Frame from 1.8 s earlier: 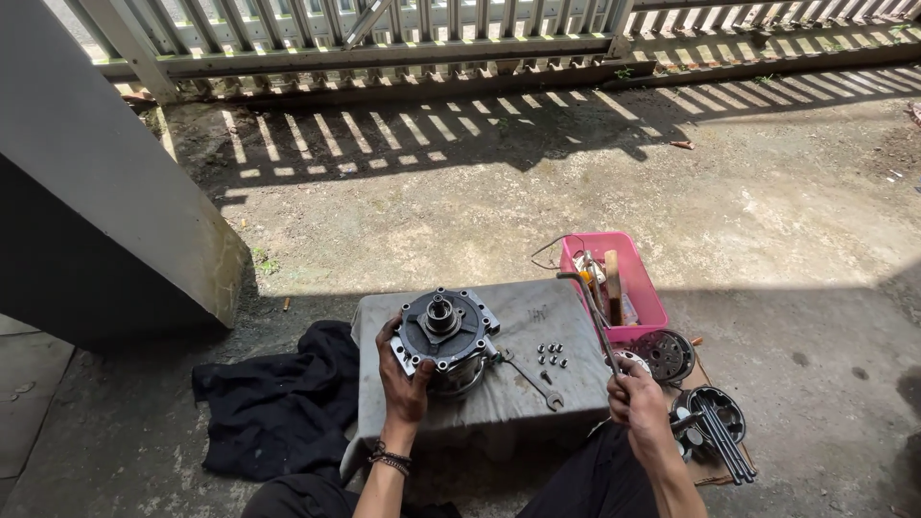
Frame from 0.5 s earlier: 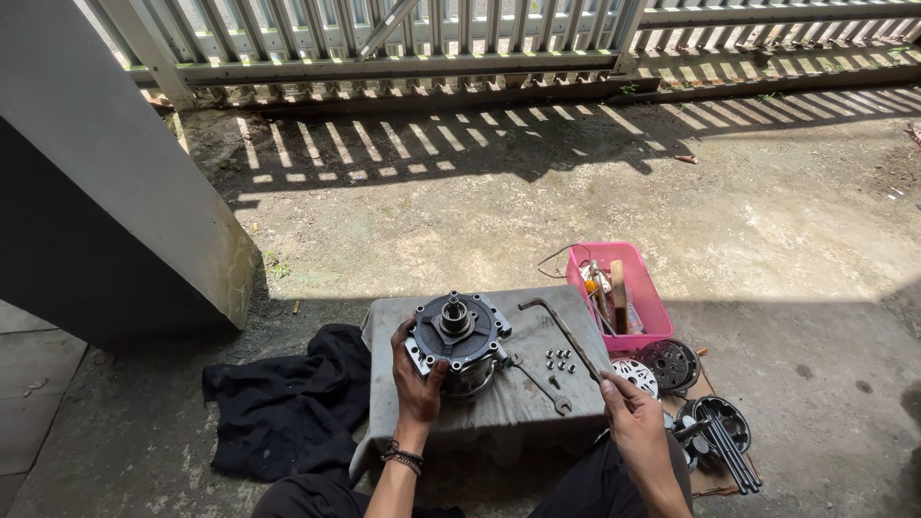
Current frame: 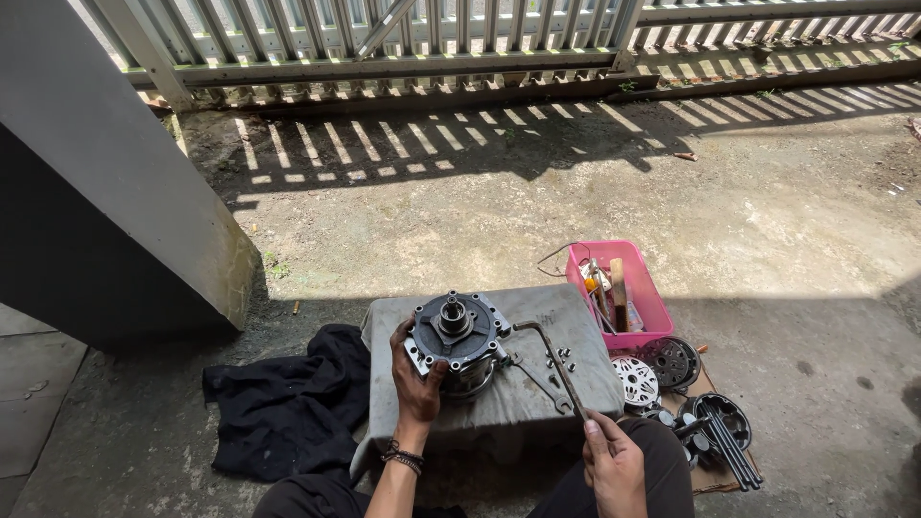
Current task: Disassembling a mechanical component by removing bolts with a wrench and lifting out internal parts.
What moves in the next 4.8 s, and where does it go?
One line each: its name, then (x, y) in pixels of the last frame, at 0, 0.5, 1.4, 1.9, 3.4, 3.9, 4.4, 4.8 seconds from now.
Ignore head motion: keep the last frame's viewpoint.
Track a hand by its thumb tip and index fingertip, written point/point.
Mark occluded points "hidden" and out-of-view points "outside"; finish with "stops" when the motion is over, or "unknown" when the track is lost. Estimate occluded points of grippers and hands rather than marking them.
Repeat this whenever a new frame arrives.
L-shaped metal bar tool: (561, 371) (544, 402) (553, 390) (545, 394) (456, 433) (448, 430) (432, 452) (436, 445)
left hand: (447, 361)/(417, 318) (444, 362)/(416, 318) (446, 362)/(416, 318) (444, 362)/(415, 319) (475, 389)/(440, 332) stops
right hand: (591, 427)/(580, 415) (563, 459)/(551, 438) (568, 449)/(557, 429) (562, 455)/(550, 431) (507, 465)/(502, 437) (502, 460)/(494, 437) (490, 475)/(479, 455) (491, 475)/(482, 453)

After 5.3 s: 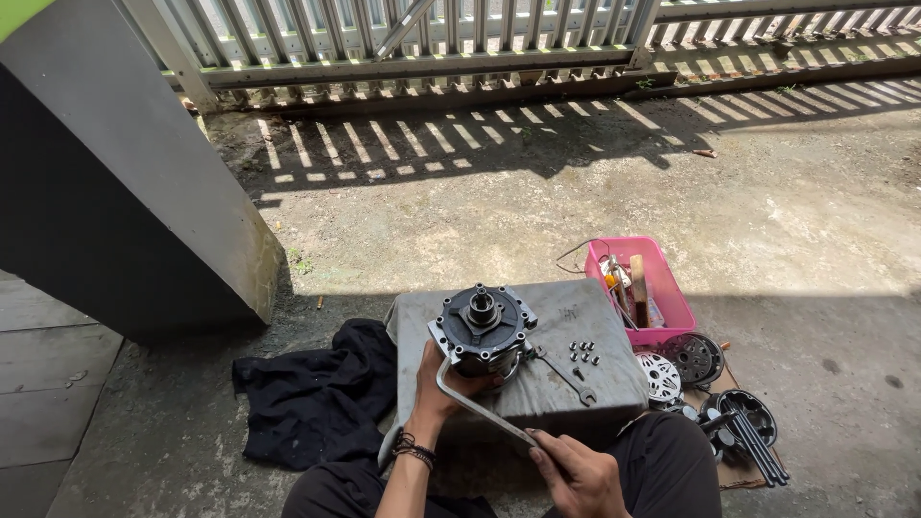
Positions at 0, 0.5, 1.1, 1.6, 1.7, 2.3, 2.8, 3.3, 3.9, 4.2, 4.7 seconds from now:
L-shaped metal bar tool: (486, 413) (574, 358) (593, 348) (571, 380) (567, 384) (560, 398) (551, 405) (554, 413) (556, 407) (565, 412) (590, 413)
round compressor cover with shaft: (482, 319) (475, 320) (473, 322) (472, 321) (470, 321) (470, 324) (471, 324) (470, 320) (464, 318) (457, 314) (449, 309)
left hand: (496, 381)/(469, 333) (493, 382)/(457, 331) (492, 381)/(456, 333) (493, 364)/(442, 281) (500, 346)/(454, 279) (486, 313)/(451, 296) (485, 313)/(453, 297) (484, 311)/(464, 297) (473, 304)/(462, 290) (459, 301)/(459, 293) (437, 297)/(446, 298)
right hand: (535, 453)/(530, 433) (602, 392)/(576, 397) (618, 383)/(596, 391) (604, 417)/(581, 425) (602, 422)/(579, 432) (583, 437)/(561, 441) (573, 450)/(550, 453) (575, 457)/(553, 461) (578, 452)/(556, 456) (589, 462)/(565, 465) (611, 459)/(588, 461)

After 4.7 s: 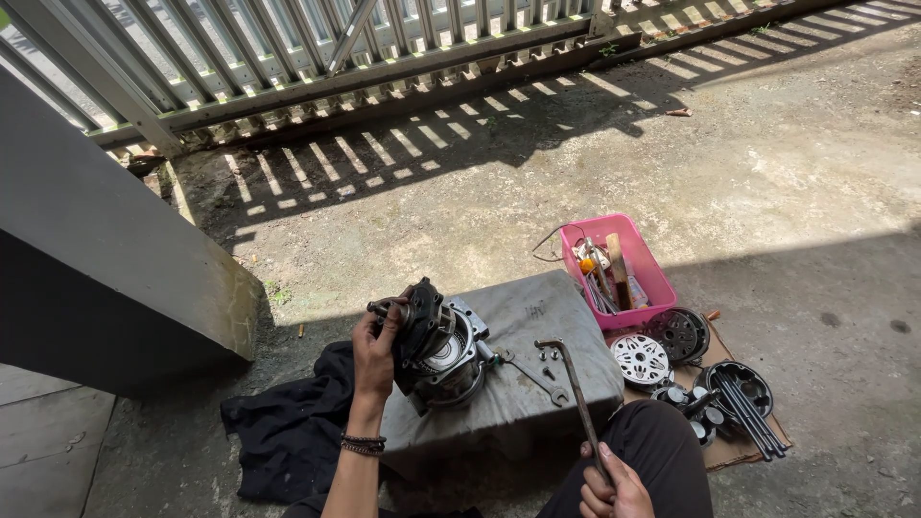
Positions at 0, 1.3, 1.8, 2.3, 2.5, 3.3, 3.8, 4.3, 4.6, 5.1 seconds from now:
L-shaped metal bar tool: (581, 403) (576, 328) (581, 332) (591, 328) (591, 328) (574, 332) stops
round compressor cover with shaft: (412, 321) (398, 318) (373, 319) (355, 335) (342, 348) (296, 403) (293, 419) (291, 400) (290, 415) (309, 396)
black cloth: (294, 424) (294, 424) (294, 424) (294, 424) (294, 424) (294, 424) (294, 424) (294, 424) (294, 424) (318, 447)
left hand: (395, 312)/(410, 310) (367, 309)/(392, 302) (333, 313)/(360, 305) (320, 331)/(346, 299) (314, 342)/(342, 309) (269, 409)/(302, 369) (257, 423)/(289, 393) (264, 425)/(285, 402) (250, 440)/(276, 418) (270, 467)/(249, 475)
right hand: (608, 447)/(585, 452) (581, 353)/(590, 342) (587, 359)/(591, 337) (596, 359)/(602, 336) (592, 358)/(606, 332) (315, 465)/(271, 362) (290, 471)/(281, 377) (289, 445)/(279, 355) (279, 426)/(308, 367) (312, 395)/(332, 375)

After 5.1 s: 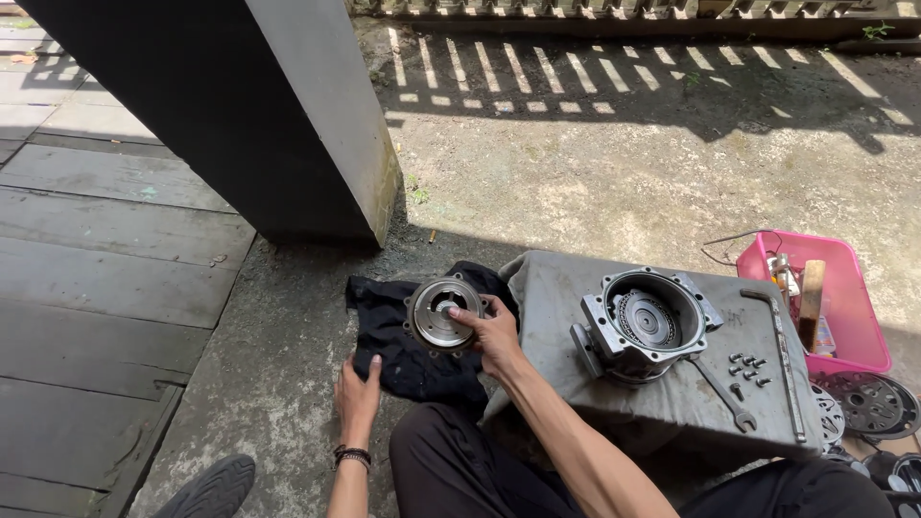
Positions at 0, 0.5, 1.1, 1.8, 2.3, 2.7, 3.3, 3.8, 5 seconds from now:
round compressor cover with shaft: (445, 312) (462, 305) (457, 315) (453, 333) (458, 327) (457, 327) (452, 323) (449, 333) (449, 333)
metal compressor housing: (646, 324) (646, 324) (646, 324) (646, 324) (646, 324) (646, 324) (646, 324) (646, 324) (627, 343)
black cloth: (406, 353) (397, 348) (390, 353) (379, 356) (401, 369) (396, 367) (371, 357) stops
left hand: (377, 358)/(352, 355) (329, 388)/(328, 387) (387, 424)/(388, 411) (414, 373)/(408, 346) (399, 334)/(375, 321) (373, 329)/(343, 305) (444, 322)/(439, 301) (503, 322)/(507, 293) (598, 316)/(614, 293)
right hand: (453, 313)/(467, 299) (475, 306)/(483, 292) (462, 312)/(485, 304) (452, 327)/(478, 329) (455, 324)/(482, 321) (450, 331)/(477, 320) (447, 338)/(480, 323) (576, 392)/(574, 377) (630, 318)/(635, 307)

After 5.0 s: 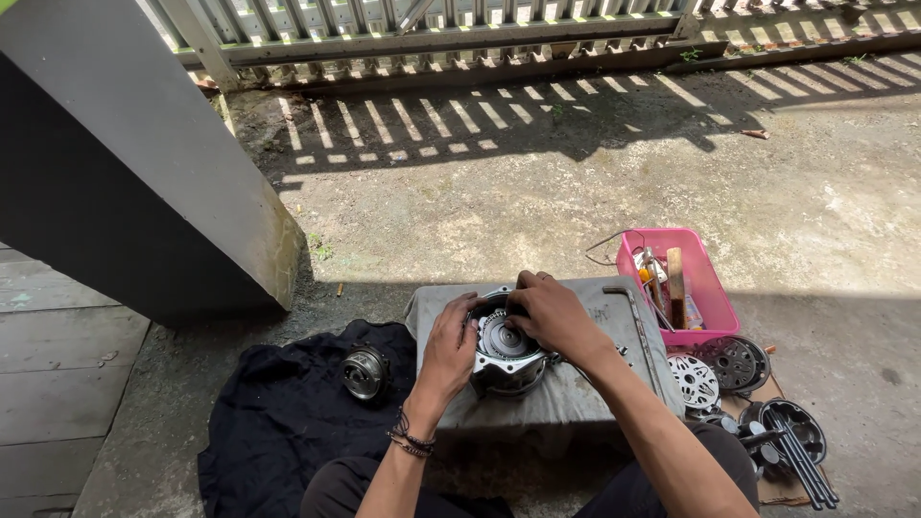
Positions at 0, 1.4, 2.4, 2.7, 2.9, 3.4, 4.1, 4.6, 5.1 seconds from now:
right hand: (510, 320)/(514, 309) (521, 352)/(524, 355) (505, 359)/(513, 358) (522, 308)/(521, 289) (517, 300)/(518, 288) (519, 297)/(521, 289) stops

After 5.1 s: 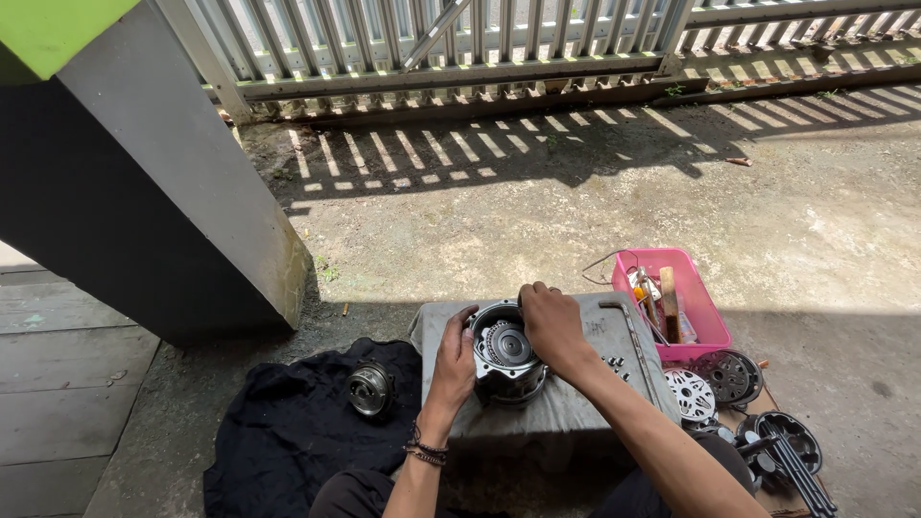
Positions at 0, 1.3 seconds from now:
right hand: (528, 307)/(528, 305) (512, 304)/(508, 308)

